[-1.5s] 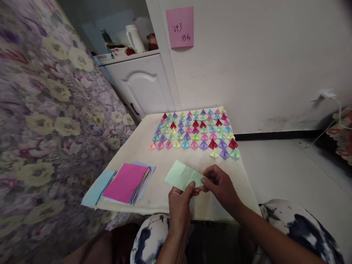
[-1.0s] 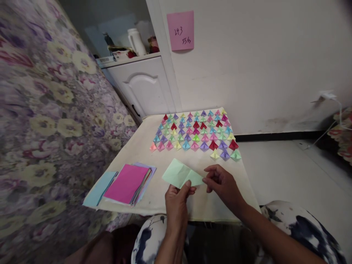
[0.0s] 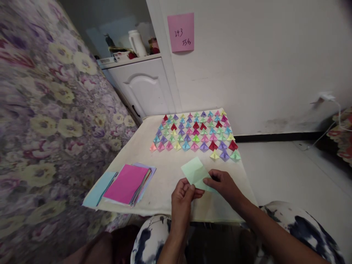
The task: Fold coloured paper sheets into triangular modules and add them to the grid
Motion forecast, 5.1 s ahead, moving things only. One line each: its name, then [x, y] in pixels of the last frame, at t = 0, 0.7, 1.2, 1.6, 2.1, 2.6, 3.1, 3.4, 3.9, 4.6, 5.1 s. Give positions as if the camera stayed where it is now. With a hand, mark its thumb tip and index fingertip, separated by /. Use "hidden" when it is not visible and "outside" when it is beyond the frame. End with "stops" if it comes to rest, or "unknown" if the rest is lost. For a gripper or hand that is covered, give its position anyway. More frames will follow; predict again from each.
light green folding paper: [196, 173] [194, 176] [194, 176] [188, 175] [197, 181] [193, 178] [194, 175] [194, 176] [190, 181] stops
left hand: [195, 184]/[195, 180] [198, 186]/[196, 181] [199, 186]/[198, 182] [195, 184]/[193, 180] [189, 191]/[193, 182] [189, 191]/[192, 183] [193, 193]/[196, 187] [192, 192]/[184, 175] [191, 184]/[184, 172] [194, 185]/[189, 176] [198, 188]/[195, 175]
right hand: [204, 180]/[208, 185] [203, 183]/[206, 187] [202, 184]/[208, 189] [205, 182]/[204, 180] [204, 187]/[201, 167] [206, 188]/[200, 185] [206, 185]/[204, 183] [206, 185]/[204, 184] [204, 189]/[201, 188] [203, 193]/[197, 192] [202, 193]/[200, 193]

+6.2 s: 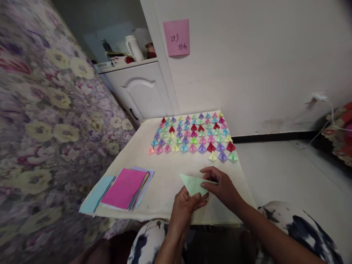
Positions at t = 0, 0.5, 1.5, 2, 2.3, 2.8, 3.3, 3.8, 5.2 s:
light green folding paper: [195, 185] [198, 186] [201, 189] [198, 188] [195, 183] [192, 184] [192, 184] [191, 185] [201, 202]
left hand: [202, 192]/[201, 183] [206, 195]/[204, 186] [208, 200]/[207, 198] [205, 195]/[204, 194] [198, 189]/[196, 187] [196, 189]/[194, 186] [196, 189]/[194, 187] [198, 189]/[195, 184] [201, 208]/[201, 196]
right hand: [203, 185]/[202, 173] [204, 191]/[202, 178] [205, 191]/[202, 182] [206, 192]/[199, 182] [208, 184]/[203, 175] [206, 184]/[202, 181] [205, 187]/[202, 186] [207, 185]/[201, 188] [208, 206]/[205, 201]

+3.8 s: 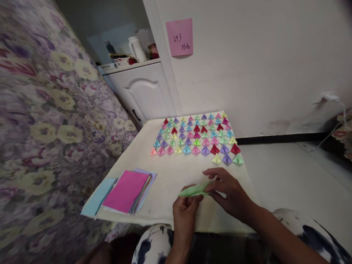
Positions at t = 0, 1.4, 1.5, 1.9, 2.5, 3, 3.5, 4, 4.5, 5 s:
light green folding paper: [195, 190] [206, 209] [206, 210] [207, 209] [202, 198] [201, 193] [200, 192] [199, 193] [203, 196] [202, 190]
left hand: [202, 194]/[198, 188] [206, 216]/[205, 202] [206, 213]/[204, 204] [205, 215]/[209, 208] [199, 200]/[197, 203] [199, 199]/[194, 202] [201, 198]/[200, 191] [198, 195]/[200, 195] [197, 194]/[197, 203] [208, 199]/[208, 201]
right hand: [211, 191]/[206, 194] [213, 214]/[209, 207] [213, 217]/[210, 210] [219, 216]/[210, 211] [212, 197]/[201, 187] [206, 200]/[210, 196] [205, 198]/[200, 176] [204, 197]/[199, 181] [203, 198]/[200, 184] [205, 193]/[202, 181]

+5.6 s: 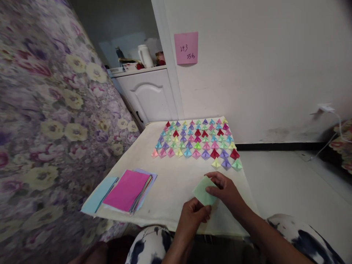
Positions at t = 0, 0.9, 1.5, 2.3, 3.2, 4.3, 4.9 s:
light green folding paper: [205, 191] [198, 193] [197, 193] [196, 192] stops
left hand: [212, 206]/[209, 211] [204, 197]/[204, 196] [203, 197]/[203, 198] [201, 196]/[201, 196] [202, 195]/[202, 197] [196, 195]/[200, 202] [193, 191]/[199, 190]
right hand: [207, 189]/[206, 178] [206, 193]/[204, 181] [208, 192]/[207, 186] [207, 194]/[207, 193] [207, 196]/[206, 196] [206, 199]/[197, 199] [204, 206]/[194, 203]

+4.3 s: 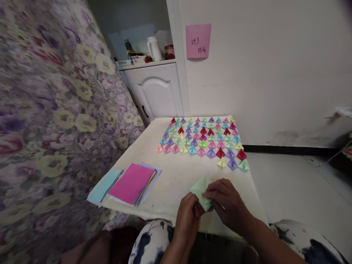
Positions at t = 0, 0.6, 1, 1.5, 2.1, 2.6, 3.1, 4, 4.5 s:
light green folding paper: [202, 191] [200, 191] [198, 190] [203, 192] [207, 192] [209, 192] [212, 189] [209, 191] [207, 190]
left hand: [203, 193]/[207, 200] [200, 189]/[205, 188] [201, 190]/[202, 184] [205, 194]/[206, 187] [205, 193]/[208, 188] [213, 200]/[211, 186] [214, 202]/[212, 193] [212, 198]/[209, 203] [211, 197]/[210, 200]
right hand: [213, 198]/[203, 197] [210, 205]/[200, 201] [210, 205]/[200, 204] [209, 193]/[209, 190] [208, 198]/[208, 191] [208, 197]/[208, 194] [212, 192]/[211, 188] [211, 186]/[214, 190] [210, 194]/[211, 196]

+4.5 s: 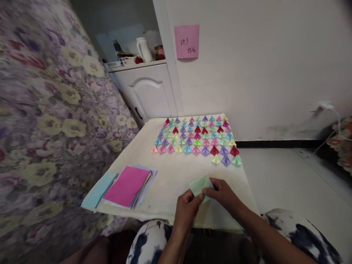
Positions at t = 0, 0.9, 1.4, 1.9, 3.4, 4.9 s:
light green folding paper: [201, 188] [201, 189] [206, 195] [206, 195] [201, 197] [197, 192]
left hand: [205, 194]/[204, 197] [206, 196]/[206, 189] [208, 199]/[209, 191] [208, 199]/[205, 192] [198, 191]/[198, 192] [203, 193]/[202, 196]

